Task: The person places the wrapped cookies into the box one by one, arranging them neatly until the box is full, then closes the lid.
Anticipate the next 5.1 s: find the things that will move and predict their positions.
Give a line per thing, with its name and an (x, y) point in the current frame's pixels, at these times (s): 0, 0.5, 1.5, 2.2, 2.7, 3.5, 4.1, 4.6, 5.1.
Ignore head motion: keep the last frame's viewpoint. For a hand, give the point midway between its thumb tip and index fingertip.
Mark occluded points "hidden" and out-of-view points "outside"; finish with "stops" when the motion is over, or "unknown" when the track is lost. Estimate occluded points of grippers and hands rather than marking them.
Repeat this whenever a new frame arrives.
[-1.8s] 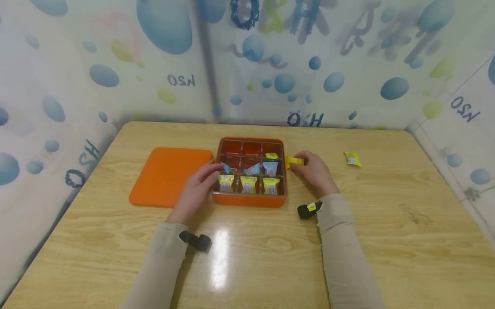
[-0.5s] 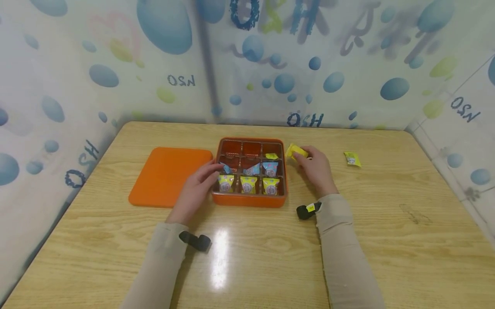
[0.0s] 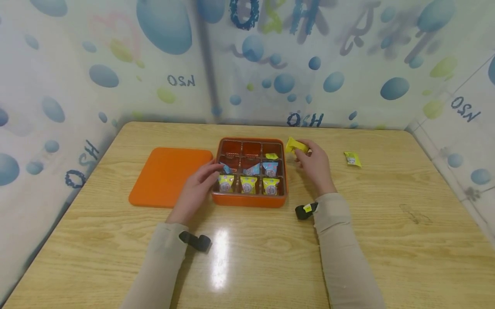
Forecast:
yellow wrapped cookie: (296, 146) (294, 144) (275, 142) (266, 146) (265, 146) (262, 150) stops
right hand: (292, 144) (290, 141) (273, 140) (267, 143) (268, 147) (263, 153) (260, 155) stops

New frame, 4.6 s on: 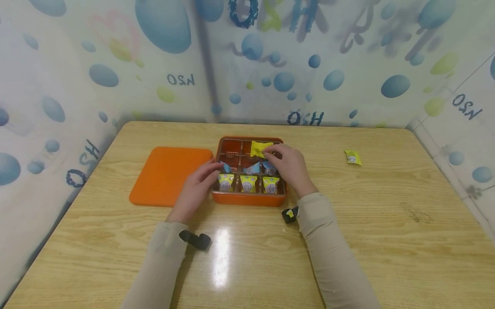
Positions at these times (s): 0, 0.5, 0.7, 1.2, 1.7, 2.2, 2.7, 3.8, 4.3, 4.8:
yellow wrapped cookie: (261, 149) (260, 148) (258, 147) (254, 147) (253, 149) (251, 149) hidden (253, 150) stops
right hand: (259, 154) (257, 155) (256, 155) (254, 156) (251, 159) (250, 159) unknown

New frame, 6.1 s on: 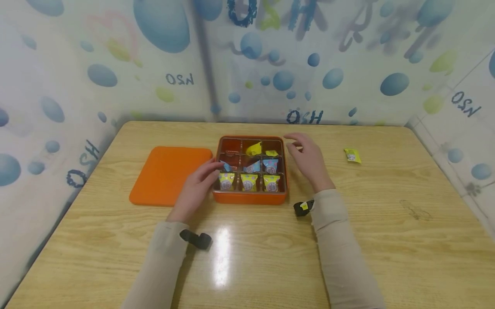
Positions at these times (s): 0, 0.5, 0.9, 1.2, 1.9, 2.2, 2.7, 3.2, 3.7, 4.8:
yellow wrapped cookie: (352, 155) (352, 155) (352, 155) (351, 154) (344, 157) (339, 157) (329, 158) (324, 157) (320, 154) (313, 154)
right hand: (282, 139) (322, 139) (347, 142) (344, 146) (336, 152) (331, 153) (322, 156) (317, 155) (316, 153) (312, 154)

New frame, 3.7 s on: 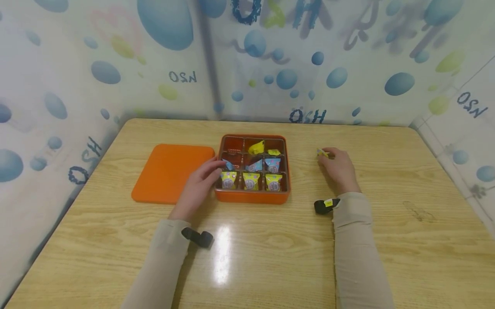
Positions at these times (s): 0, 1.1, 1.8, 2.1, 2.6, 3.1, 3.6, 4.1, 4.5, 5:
yellow wrapped cookie: (323, 154) (316, 154) (308, 155) (305, 155) (302, 155) (299, 155) (297, 155) (297, 155) (297, 155) (298, 150)
right hand: (318, 153) (315, 154) (307, 156) (304, 155) (300, 157) (297, 157) (293, 160) (289, 157) (288, 155) (289, 150)

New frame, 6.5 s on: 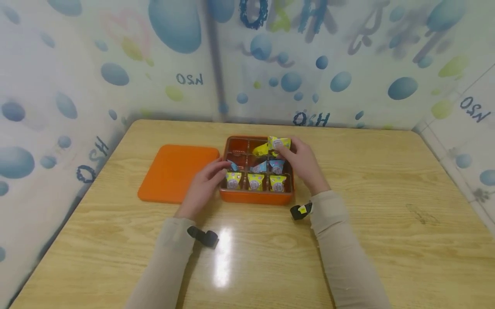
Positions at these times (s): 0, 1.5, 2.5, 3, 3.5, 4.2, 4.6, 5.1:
yellow wrapped cookie: (279, 144) (257, 140) (245, 141) (240, 143) (236, 145) (234, 149) stops
right hand: (274, 145) (255, 143) (239, 138) (234, 141) (232, 144) (231, 151) stops

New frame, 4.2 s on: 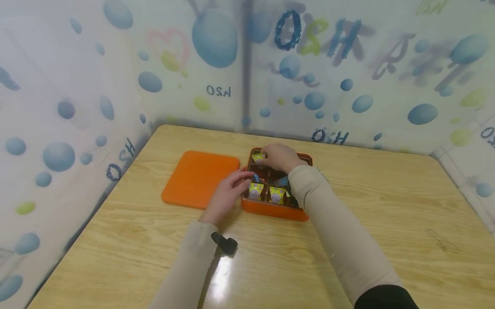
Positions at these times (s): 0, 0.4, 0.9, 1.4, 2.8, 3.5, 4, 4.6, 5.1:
left hand: (248, 178) (248, 178) (248, 178) (248, 178) (248, 178) (249, 179) (248, 176) (217, 161) (191, 163)
right hand: (255, 160) (255, 162) (255, 161) (257, 159) (259, 158) (259, 158) (253, 160) (224, 180) (213, 199)

